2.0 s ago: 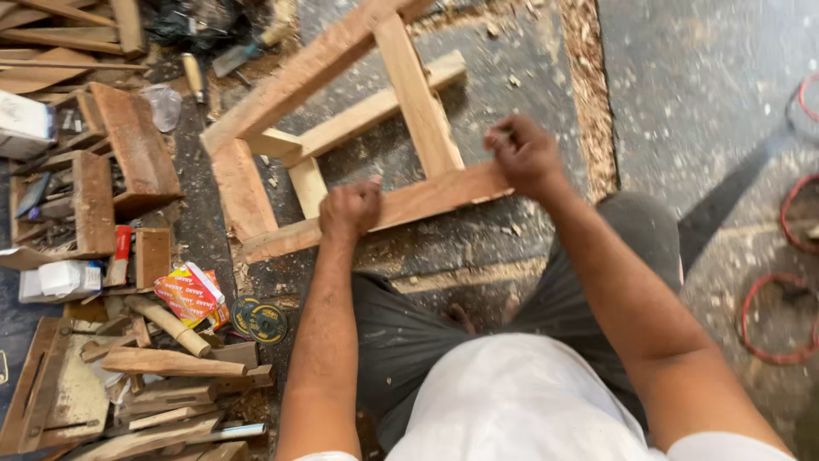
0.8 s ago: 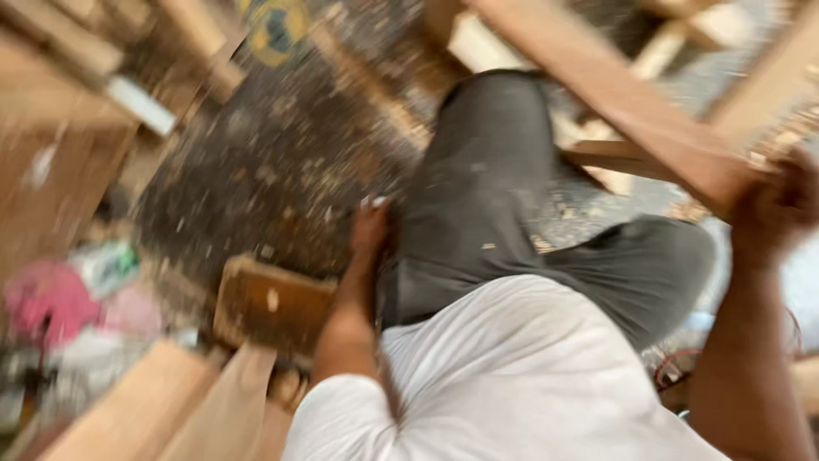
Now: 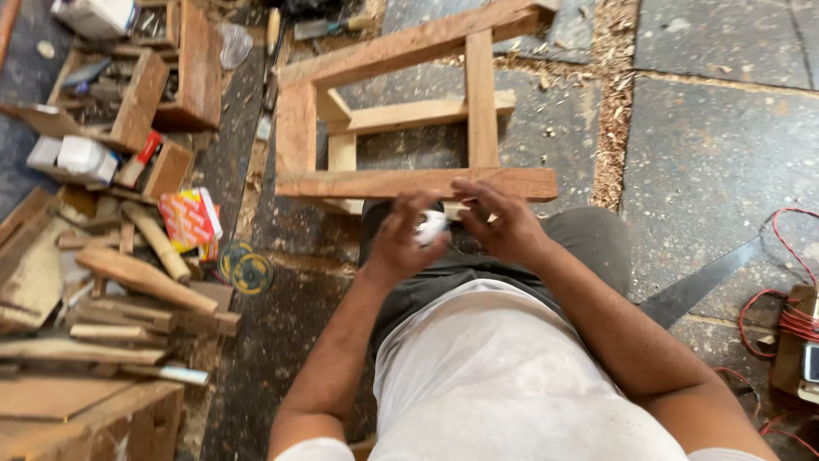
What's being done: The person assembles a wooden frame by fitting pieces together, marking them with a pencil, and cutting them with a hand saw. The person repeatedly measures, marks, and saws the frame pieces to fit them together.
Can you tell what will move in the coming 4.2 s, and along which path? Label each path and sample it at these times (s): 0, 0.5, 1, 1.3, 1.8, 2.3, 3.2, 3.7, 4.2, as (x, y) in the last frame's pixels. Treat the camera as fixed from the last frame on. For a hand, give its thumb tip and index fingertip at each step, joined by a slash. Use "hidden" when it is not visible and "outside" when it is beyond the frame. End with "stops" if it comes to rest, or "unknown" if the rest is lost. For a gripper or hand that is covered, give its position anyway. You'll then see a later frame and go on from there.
wooden stool frame: (403, 122) (402, 131) (403, 156) (402, 157) (402, 158) (396, 158) (405, 151) (406, 144) (405, 144)
small white tape measure: (430, 228) (455, 56) (460, 63) (459, 64) (458, 61) (455, 60) (456, 179) (467, 177) (471, 175)
short thin marking pencil: hidden hidden hidden hidden hidden (532, 30) (581, 206) (577, 195) (572, 194)
left hand: (439, 231)/(426, 193) (466, 66)/(460, 67) (452, 76)/(454, 67) (450, 78)/(451, 67) (451, 74)/(452, 67) (441, 74)/(439, 68) (454, 197)/(453, 192) (463, 187)/(462, 181) (466, 185)/(465, 180)
right hand: (472, 213)/(467, 182) (547, 59)/(543, 41) (542, 44)/(537, 30) (537, 40)/(532, 26) (583, 24)/(582, 17) (538, 30)/(534, 35) (586, 208)/(584, 204) (582, 199)/(583, 193) (576, 197)/(578, 192)

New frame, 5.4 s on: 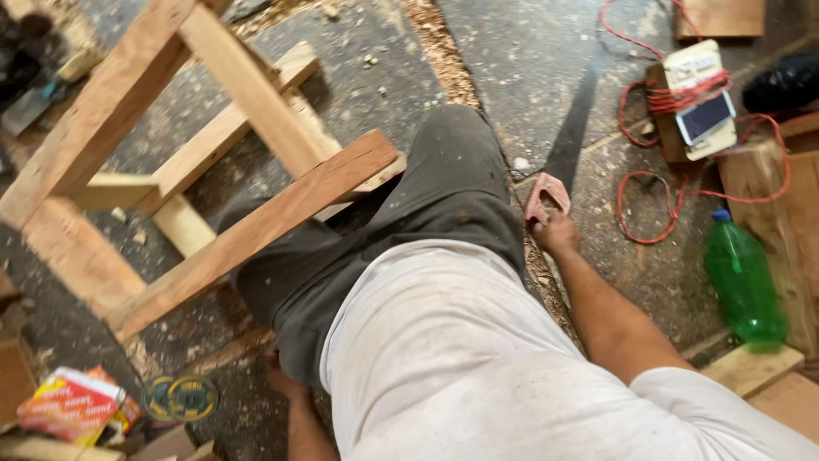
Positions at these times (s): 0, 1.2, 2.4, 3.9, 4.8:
wooden stool frame: (211, 173) (206, 169) (193, 163) stops
hand saw with red handle: (567, 143) (547, 86) (329, 146) stops
left hand: (278, 340)/(277, 355) (324, 195)/(286, 149) (258, 42)/(221, 3) (258, 47)/(216, 7) (333, 143)/(283, 75)
right hand: (537, 216)/(549, 206) (570, 191)/(573, 191) (403, 223)/(400, 193) (403, 222)/(395, 174) (399, 214)/(391, 168)

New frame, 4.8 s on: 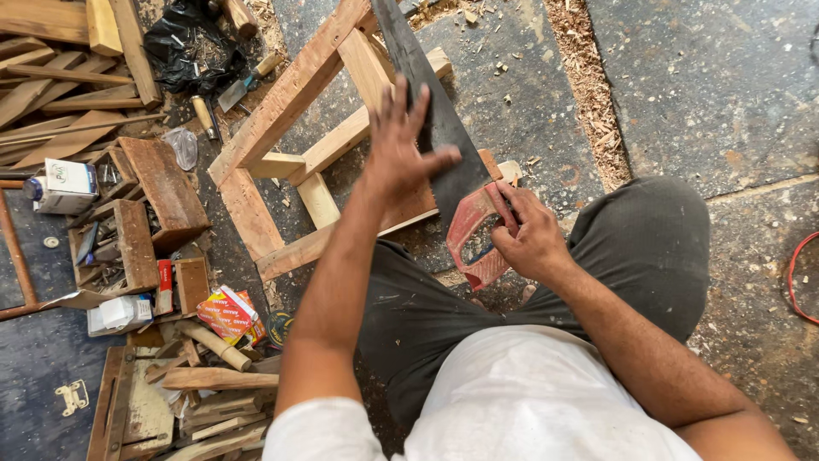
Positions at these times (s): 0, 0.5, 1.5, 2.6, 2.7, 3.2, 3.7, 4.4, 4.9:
hand saw with red handle: (450, 147) (459, 147) (468, 149) (457, 131) stops
short thin marking pencil: hidden (510, 179) (500, 158) hidden hidden hidden outside hidden hidden
left hand: (453, 149)/(420, 83) (478, 186)/(438, 106) (487, 182)/(444, 101) stops
right hand: (502, 228)/(503, 182) (531, 180)/(532, 164) (505, 168)/(507, 158) outside outside outside outside outside outside

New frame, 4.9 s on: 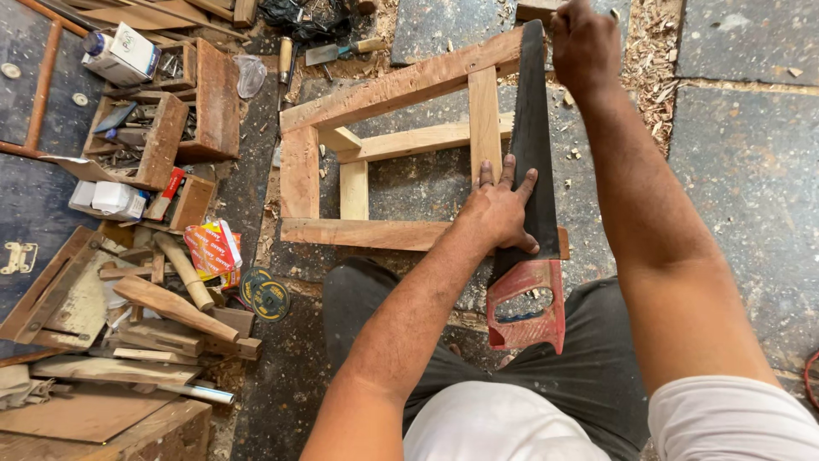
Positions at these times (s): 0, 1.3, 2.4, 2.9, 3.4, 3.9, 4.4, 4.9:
wooden stool frame: (407, 154) (407, 154) (415, 149) (404, 165) (404, 147) (394, 173) (415, 170) (404, 180)
hand saw with red handle: (532, 199) (526, 201) (794, 315) (729, 257) (706, 219) (752, 242) (748, 233) (512, 210)
left hand: (534, 254)/(533, 169) (528, 253)/(526, 168) (401, 218)/(418, 206) (358, 171)/(376, 158) (440, 250)/(424, 224) (423, 237)/(409, 224) (439, 219)/(423, 220) (431, 207)/(422, 209)
right hand: (552, 5)/(551, 24) (591, 222)/(575, 232) (706, 379)/(710, 373) (664, 363)/(669, 351) (646, 335)/(661, 330) (652, 342)/(662, 334) (680, 351)/(687, 351) (542, 313)/(536, 301)

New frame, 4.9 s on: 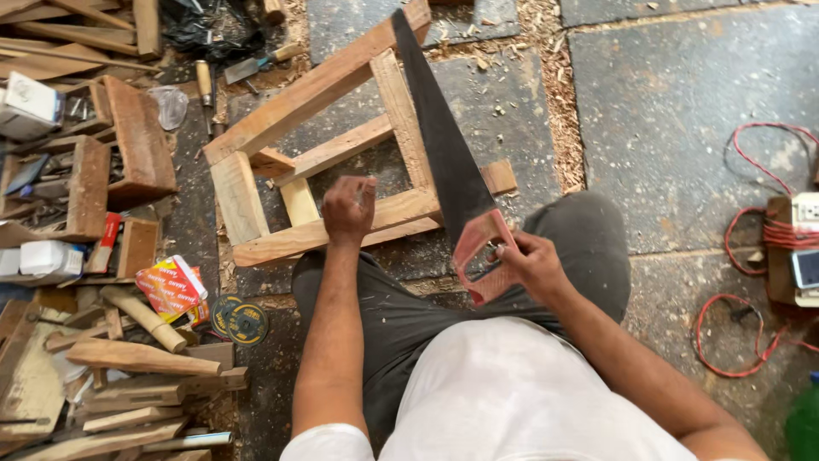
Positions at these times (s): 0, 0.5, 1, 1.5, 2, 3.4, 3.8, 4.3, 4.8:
left hand: (377, 179)/(370, 187) (442, 156)/(415, 127) (438, 147)/(415, 122) (444, 153)/(418, 127) (440, 158)/(416, 129) (441, 165)/(415, 135) (447, 162)/(420, 131) (452, 165)/(427, 130) (444, 168)/(423, 136)
right hand: (502, 250)/(494, 243) (489, 227)/(491, 212) (479, 225)/(489, 217) (492, 224)/(493, 193) (487, 229)/(486, 198) (487, 231)/(485, 204) (491, 229)/(492, 205) (494, 231)/(495, 205) (485, 232)/(487, 209)

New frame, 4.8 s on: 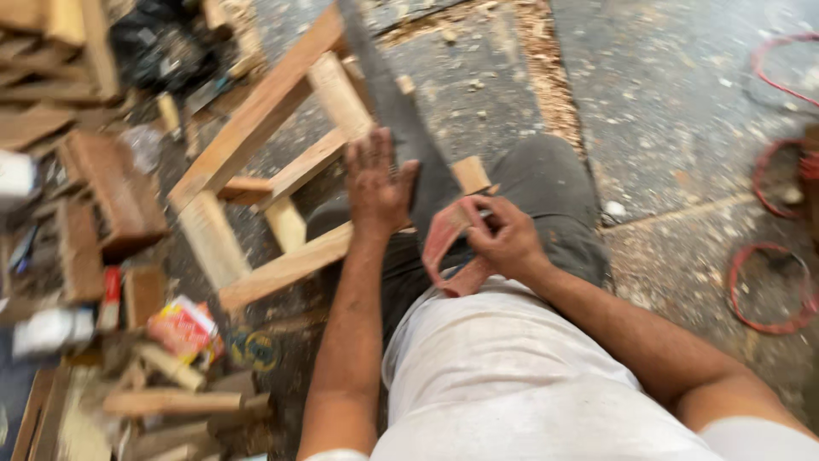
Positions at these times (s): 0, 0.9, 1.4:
wooden stool frame: (314, 173) (364, 136) (355, 138)
hand saw with red handle: (416, 147) (662, 134) (671, 138)
left hand: (412, 165)/(384, 134) (358, 187)/(332, 153) (351, 188)/(328, 155)
right hand: (468, 227)/(467, 201) (637, 185)/(652, 178) (653, 209)/(644, 211)

